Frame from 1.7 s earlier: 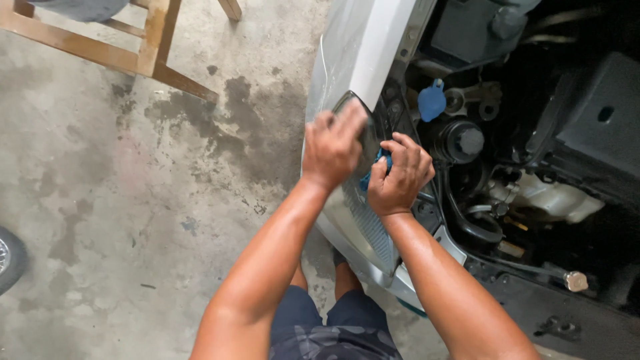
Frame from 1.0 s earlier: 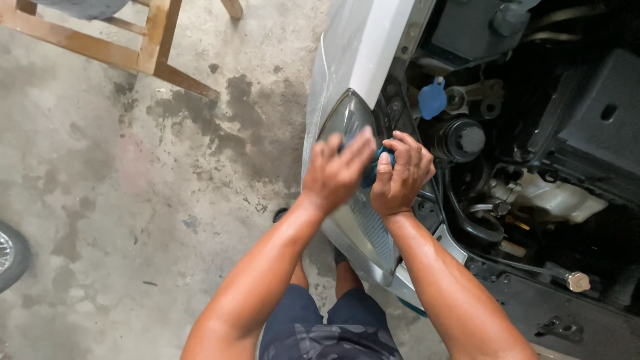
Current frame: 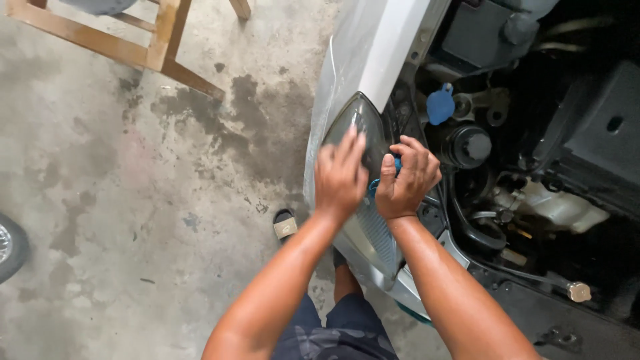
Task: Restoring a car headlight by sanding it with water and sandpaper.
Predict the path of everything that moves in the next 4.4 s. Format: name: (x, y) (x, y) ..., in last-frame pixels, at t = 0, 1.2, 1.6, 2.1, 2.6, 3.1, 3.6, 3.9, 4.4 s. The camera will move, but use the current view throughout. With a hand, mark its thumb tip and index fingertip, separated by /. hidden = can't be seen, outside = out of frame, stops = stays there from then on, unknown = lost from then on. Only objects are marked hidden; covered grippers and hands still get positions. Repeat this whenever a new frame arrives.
small folded dark sandpaper: hidden (362, 113) (359, 123) (364, 115) (341, 151) (359, 119) (342, 137) (355, 121) (340, 143)
left hand: (360, 168)/(361, 136) (356, 137)/(356, 107) (356, 137)/(356, 107) (359, 140)/(360, 109) (339, 165)/(338, 139) (354, 139)/(354, 108) (339, 153)/(340, 124) (352, 137)/(353, 107) (336, 155)/(336, 129)

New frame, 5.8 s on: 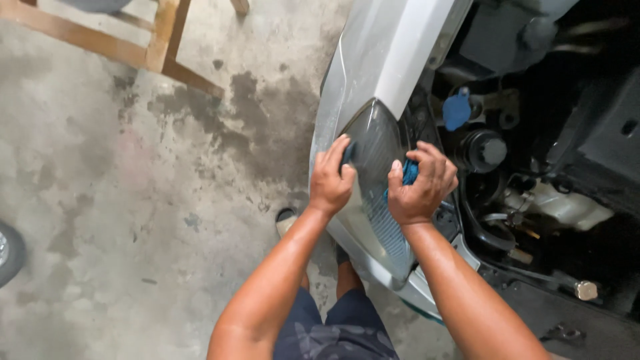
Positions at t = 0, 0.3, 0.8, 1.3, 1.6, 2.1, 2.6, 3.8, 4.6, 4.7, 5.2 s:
small folded dark sandpaper: (348, 154) (381, 124) (379, 144) (385, 120) (384, 123) (337, 196) (289, 204) hidden hidden hidden hidden
blue cloth: (409, 172) (410, 175) (409, 176) (410, 173) (410, 175) (380, 116) (351, 154) (403, 156) stops
left hand: (349, 165)/(347, 138) (374, 149)/(374, 117) (374, 162)/(374, 129) (375, 147)/(379, 111) (373, 152)/(379, 115) (338, 205)/(336, 182) (292, 211)/(287, 190) (367, 178)/(361, 148) (372, 199)/(380, 169) (373, 170)/(381, 141) (380, 154)/(386, 120)
right hand: (395, 167)/(411, 158) (396, 168)/(411, 159) (395, 168)/(410, 159) (397, 167)/(410, 156) (399, 169)/(409, 157) (378, 128)/(382, 117) (327, 177)/(329, 155) (406, 165)/(414, 139) stops

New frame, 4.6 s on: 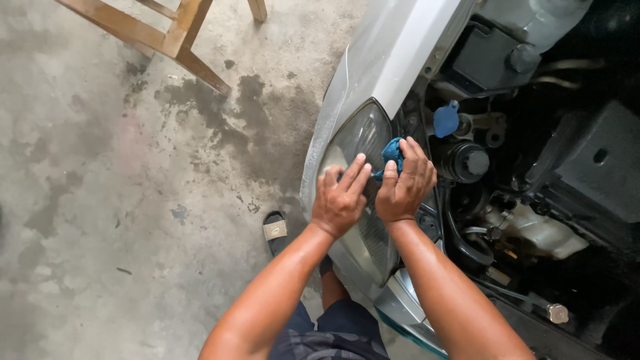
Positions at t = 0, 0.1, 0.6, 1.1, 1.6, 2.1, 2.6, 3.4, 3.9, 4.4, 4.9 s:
small folded dark sandpaper: hidden hidden hidden hidden hidden hidden (338, 194) (332, 160) (328, 164) (330, 158) (327, 167)
left hand: (360, 193)/(370, 164) (364, 166)/(374, 137) (371, 151)/(380, 118) (366, 174)/(375, 144) (353, 189)/(355, 159) (341, 205)/(342, 177) (336, 208)/(336, 182) (329, 173)/(332, 151) (326, 176)/(328, 155) (327, 175)/(328, 157) (325, 178)/(326, 161)

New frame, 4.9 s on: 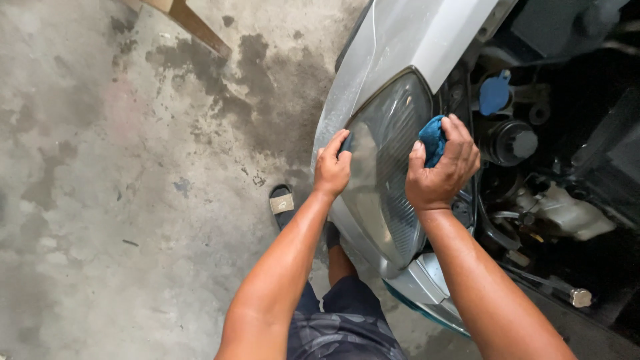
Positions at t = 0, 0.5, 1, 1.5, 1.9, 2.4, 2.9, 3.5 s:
small folded dark sandpaper: (346, 143) (357, 125) (374, 117) (388, 107) (323, 181) (271, 194) (237, 203) (279, 278)
blue cloth: (432, 138) (432, 138) (431, 138) (430, 136) (401, 76) (349, 157) (403, 142) (375, 273)
left hand: (345, 156)/(345, 136) (355, 135)/(355, 115) (369, 133)/(370, 106) (385, 124)/(384, 91) (323, 188)/(324, 170) (271, 199)/(272, 181) (232, 214)/(240, 192) (274, 287)/(289, 266)
right hand: (418, 145)/(445, 120) (418, 144)/(446, 120) (417, 144)/(444, 120) (419, 143)/(442, 121) (391, 97)/(393, 69) (334, 178)/(337, 150) (409, 178)/(393, 154) (397, 281)/(396, 264)

